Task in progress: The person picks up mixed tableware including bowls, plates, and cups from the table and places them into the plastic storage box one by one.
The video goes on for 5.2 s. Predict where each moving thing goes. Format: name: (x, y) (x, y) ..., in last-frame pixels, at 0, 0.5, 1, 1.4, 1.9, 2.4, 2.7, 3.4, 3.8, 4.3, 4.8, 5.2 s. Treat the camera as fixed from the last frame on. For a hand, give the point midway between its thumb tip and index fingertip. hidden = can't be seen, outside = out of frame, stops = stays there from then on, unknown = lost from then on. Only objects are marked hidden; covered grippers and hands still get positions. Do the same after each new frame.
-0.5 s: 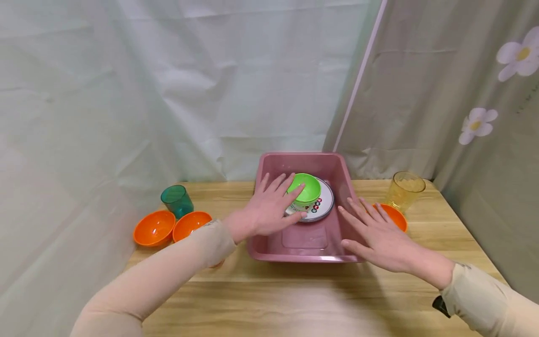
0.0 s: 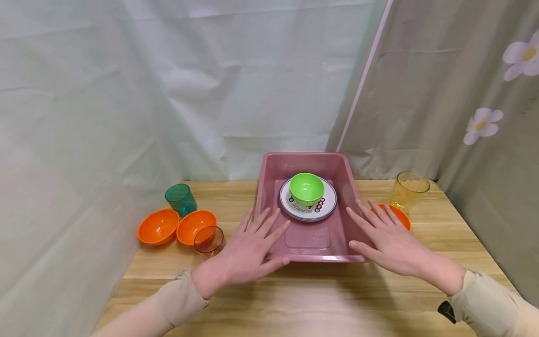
orange plastic bowl: (398, 217) (398, 217) (398, 217) (398, 217) (398, 217) (398, 217) (398, 217) (384, 222) (384, 223) (384, 223) (393, 225) (401, 227)
left hand: (280, 241) (280, 249) (297, 256) (332, 267) (366, 272) (382, 276) (386, 279) unknown
right hand: (339, 227) (340, 228) (364, 222) (397, 220) (406, 223) (403, 224) (398, 226) (397, 223) (397, 223) (398, 221) (401, 220) (409, 219)

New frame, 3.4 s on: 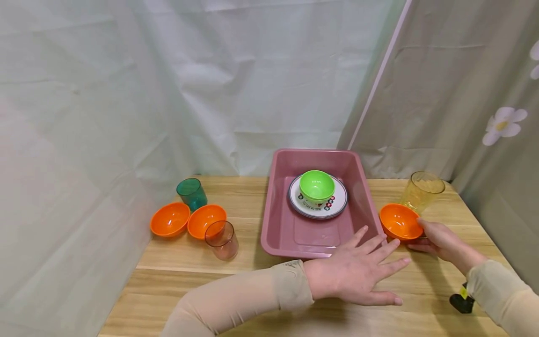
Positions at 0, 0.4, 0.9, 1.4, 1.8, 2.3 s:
orange plastic bowl: (401, 223) (401, 223) (401, 223) (411, 227) (420, 229) hidden
right hand: (409, 224) (409, 224) (410, 222) (413, 221) (421, 220) unknown

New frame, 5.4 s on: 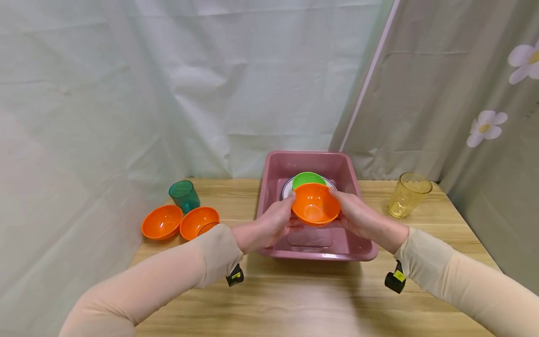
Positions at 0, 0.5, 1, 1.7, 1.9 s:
orange plastic bowl: (316, 205) (314, 204) (312, 202) (299, 180) hidden
left hand: (292, 198) (291, 195) (288, 189) (276, 169) unknown
right hand: (314, 191) (314, 192) (315, 193) (327, 191) unknown

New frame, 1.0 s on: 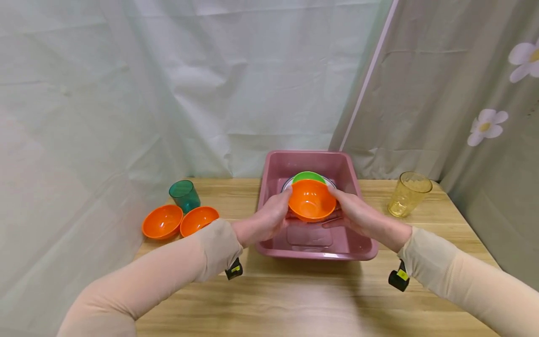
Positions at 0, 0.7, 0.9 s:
orange plastic bowl: (312, 201) (298, 179) hidden
left hand: (288, 189) (275, 169) unknown
right hand: (314, 193) (326, 191) unknown

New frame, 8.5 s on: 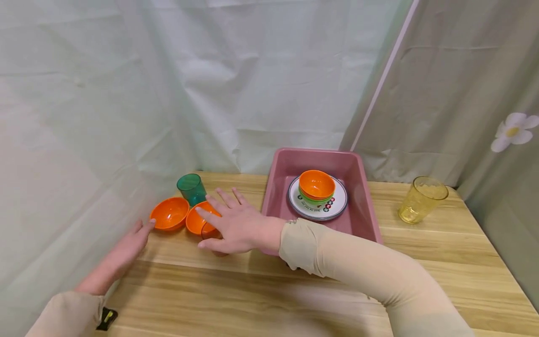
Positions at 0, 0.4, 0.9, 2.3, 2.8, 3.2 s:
orange plastic bowl: (170, 214) (170, 214) (166, 217) (164, 215) (159, 210) (166, 202)

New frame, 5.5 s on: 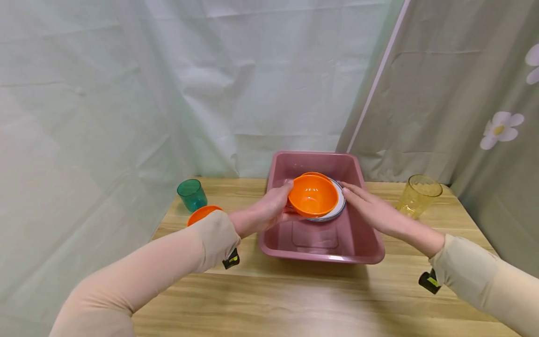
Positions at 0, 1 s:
right hand: (333, 187) (319, 191)

